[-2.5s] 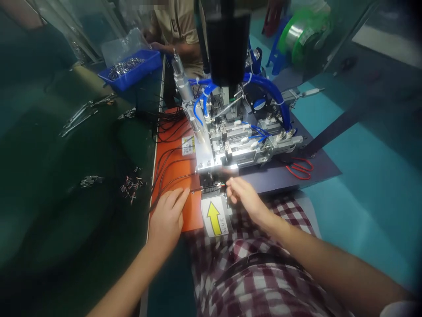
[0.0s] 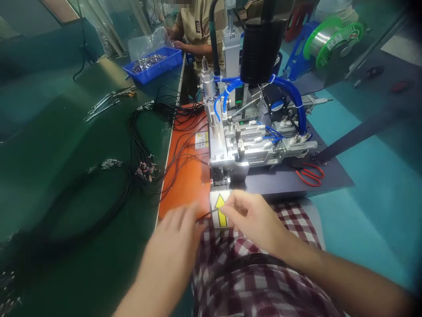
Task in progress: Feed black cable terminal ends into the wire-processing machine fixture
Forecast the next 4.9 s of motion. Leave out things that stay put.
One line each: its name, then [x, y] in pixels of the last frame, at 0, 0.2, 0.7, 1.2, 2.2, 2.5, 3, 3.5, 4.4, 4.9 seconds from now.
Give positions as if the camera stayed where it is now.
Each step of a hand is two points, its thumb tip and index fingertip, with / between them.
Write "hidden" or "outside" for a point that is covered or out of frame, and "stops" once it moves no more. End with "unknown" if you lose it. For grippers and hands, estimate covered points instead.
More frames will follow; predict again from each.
black cable with terminal end: [207, 215] [222, 194] [225, 192] [225, 194] [220, 192] [220, 193] [222, 193] [223, 190] [230, 184] [225, 186]
left hand: [200, 223]/[204, 210] [222, 202]/[229, 193] [227, 196]/[228, 194] [227, 196]/[225, 200] [225, 195]/[217, 199] [227, 195]/[216, 199] [227, 196]/[217, 201] [224, 191]/[228, 191] [230, 186]/[229, 188] [226, 183]/[223, 191]
right hand: [222, 208]/[230, 219] [229, 194]/[230, 202] [229, 190]/[231, 195] [231, 192]/[232, 197] [237, 198]/[226, 190] [235, 199]/[223, 191] [226, 193]/[228, 195] [226, 191]/[230, 197] [235, 187]/[238, 193] [229, 188]/[231, 194]

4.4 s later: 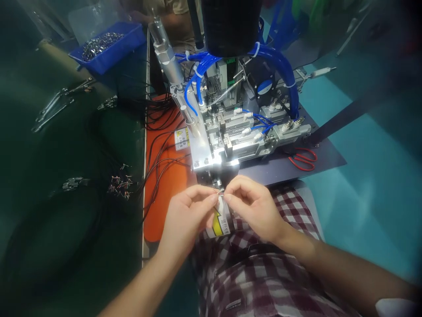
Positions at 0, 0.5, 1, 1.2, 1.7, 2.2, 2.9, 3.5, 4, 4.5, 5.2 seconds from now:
black cable with terminal end: [219, 194] [214, 195] [215, 195] [214, 194] [216, 195] [216, 197] [217, 197] [216, 198] [219, 199] [223, 206] [216, 197]
left hand: [220, 196]/[219, 198] [215, 193]/[212, 203] [215, 195]/[213, 206] [214, 195]/[215, 201] [216, 197]/[213, 193] [218, 199]/[212, 192] [219, 199]/[213, 194] [221, 204]/[217, 195] [220, 203]/[214, 194] [226, 206]/[218, 202] [216, 197]/[213, 205]
right hand: [226, 197]/[230, 204] [219, 197]/[222, 203] [215, 187]/[219, 192] [216, 189]/[220, 193] [221, 187]/[225, 195] [218, 194]/[224, 199] [221, 197]/[225, 200] [217, 200]/[223, 204] [223, 203]/[227, 205] [228, 205]/[226, 209] [218, 194]/[221, 199]

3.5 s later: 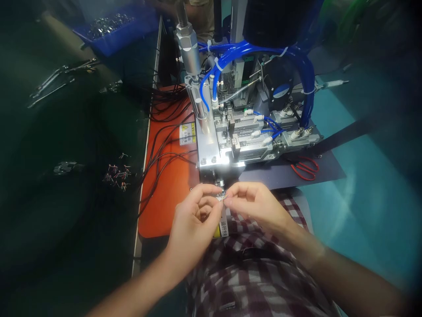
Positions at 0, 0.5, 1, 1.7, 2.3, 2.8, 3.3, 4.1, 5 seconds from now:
black cable with terminal end: [221, 199] [224, 200] [228, 208] [221, 197] [220, 200] [222, 200] stops
left hand: [226, 205]/[222, 195] [225, 204]/[220, 195] [232, 208]/[223, 203] [221, 198]/[217, 206] [223, 200]/[218, 208] [225, 200]/[219, 208] [225, 201]/[221, 207] [224, 201]/[220, 205] [222, 201]/[220, 210]
right hand: [222, 201]/[227, 205] [228, 204]/[232, 207] [234, 208]/[231, 211] [224, 195]/[226, 200] [226, 197]/[226, 202] [230, 199]/[229, 202] [233, 202]/[231, 206] [224, 201]/[228, 204] [228, 207]/[234, 213]

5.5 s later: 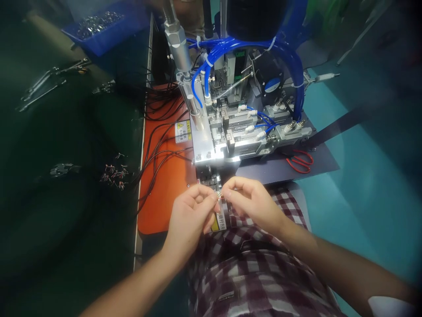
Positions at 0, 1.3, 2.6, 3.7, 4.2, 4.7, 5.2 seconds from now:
black cable with terminal end: [218, 195] [219, 192] [221, 193] [220, 197] [219, 186] [218, 177] [219, 177]
left hand: [217, 195]/[213, 204] [218, 190]/[216, 200] [220, 193]/[218, 202] [223, 195]/[220, 205] [216, 190]/[217, 190] [207, 184]/[217, 179] [206, 184]/[217, 178]
right hand: [222, 194]/[226, 201] [220, 194]/[226, 199] [225, 193]/[228, 199] [225, 198]/[226, 201] [224, 182]/[229, 190] [220, 175]/[224, 184] [220, 175]/[224, 182]

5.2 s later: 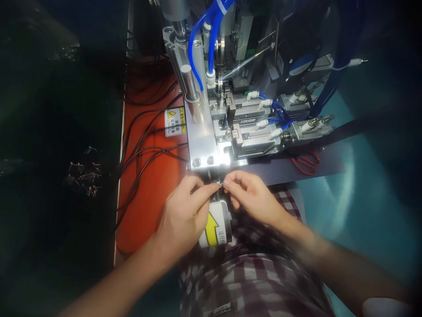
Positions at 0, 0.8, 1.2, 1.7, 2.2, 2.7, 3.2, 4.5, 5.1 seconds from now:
right hand: [222, 182]/[226, 190] [225, 184]/[226, 188] [228, 184]/[227, 190] [227, 183]/[229, 190] [224, 185]/[228, 193] [225, 182]/[225, 188] [226, 182]/[226, 189] [230, 181]/[225, 179] [227, 185]/[222, 183]

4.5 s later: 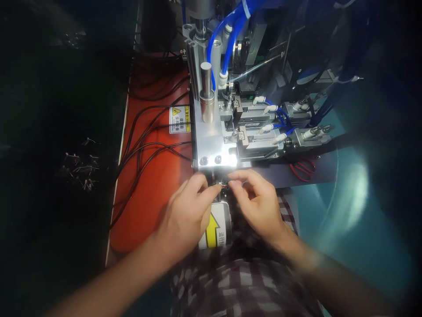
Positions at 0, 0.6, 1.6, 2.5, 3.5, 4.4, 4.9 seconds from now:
right hand: [233, 182]/[229, 180] [230, 186]/[226, 183] [223, 184]/[236, 198] [227, 184]/[227, 189] [230, 177]/[239, 192] [227, 180]/[230, 187] [223, 179]/[226, 185]

